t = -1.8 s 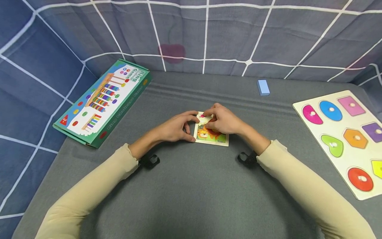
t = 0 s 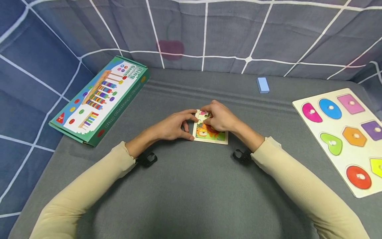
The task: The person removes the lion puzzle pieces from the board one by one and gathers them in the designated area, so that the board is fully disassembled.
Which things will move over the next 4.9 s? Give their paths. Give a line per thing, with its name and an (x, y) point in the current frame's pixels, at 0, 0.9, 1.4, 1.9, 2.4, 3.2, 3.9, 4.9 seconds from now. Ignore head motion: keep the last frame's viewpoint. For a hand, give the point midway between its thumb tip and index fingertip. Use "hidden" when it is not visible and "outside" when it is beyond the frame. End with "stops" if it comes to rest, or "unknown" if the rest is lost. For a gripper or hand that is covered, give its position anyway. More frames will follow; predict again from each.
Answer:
puzzle piece with pink butterfly: (203, 115) (202, 117) (209, 115) (215, 111) (222, 121) (224, 122) (230, 118) (249, 118)
right hand: (201, 116) (200, 117) (206, 118) (212, 114) (219, 120) (220, 124) (225, 120) (245, 119)

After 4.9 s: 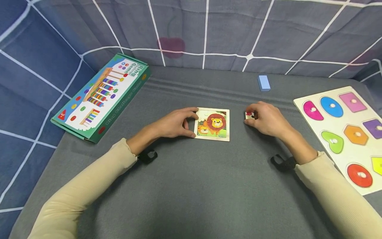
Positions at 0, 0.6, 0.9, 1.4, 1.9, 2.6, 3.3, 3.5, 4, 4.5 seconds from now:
right hand: (246, 117) (245, 116) (245, 117) (243, 116) (237, 112) (205, 119) (205, 119) (204, 116) (207, 115) (211, 113)

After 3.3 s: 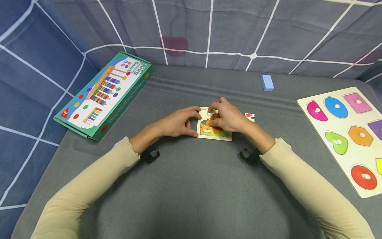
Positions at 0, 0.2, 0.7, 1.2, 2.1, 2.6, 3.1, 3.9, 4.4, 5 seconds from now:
puzzle piece with top of lion's mane: (214, 114) (214, 113) (215, 113) (215, 114) (216, 113) (221, 114) (233, 114) (259, 124) (266, 122) (267, 119)
right hand: (208, 118) (207, 116) (210, 115) (214, 112) (213, 112) (220, 112) (232, 114) (260, 123) (266, 117) (263, 119)

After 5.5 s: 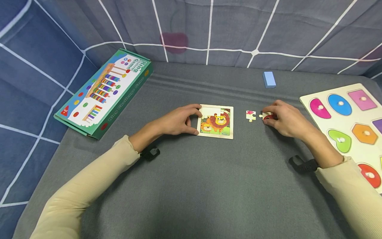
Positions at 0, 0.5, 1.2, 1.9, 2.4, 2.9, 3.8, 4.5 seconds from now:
right hand: (263, 117) (264, 117) (259, 113) (221, 119) (223, 119) (222, 118) (223, 113) (224, 110)

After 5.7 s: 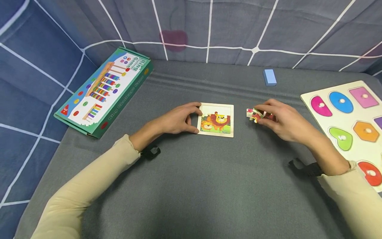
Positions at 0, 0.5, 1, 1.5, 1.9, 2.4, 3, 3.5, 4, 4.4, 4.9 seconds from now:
puzzle piece with mane and green leaves: (257, 116) (275, 118) (286, 119) (284, 119) stops
right hand: (255, 116) (276, 119) (287, 119) (284, 117) (284, 118) (279, 117) (236, 122) (208, 123) (206, 120) (208, 120) (204, 122)

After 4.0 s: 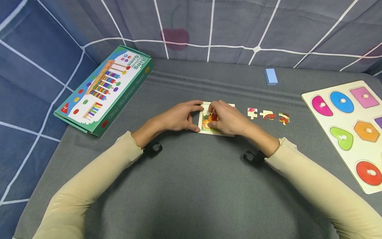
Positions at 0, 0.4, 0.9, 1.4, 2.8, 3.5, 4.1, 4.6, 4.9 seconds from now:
puzzle piece with cub's head and foliage: (208, 117) (208, 116) (207, 119) (210, 118) (237, 123) (254, 124) stops
right hand: (208, 119) (209, 119) (205, 121) (207, 120) (234, 124) (252, 124) stops

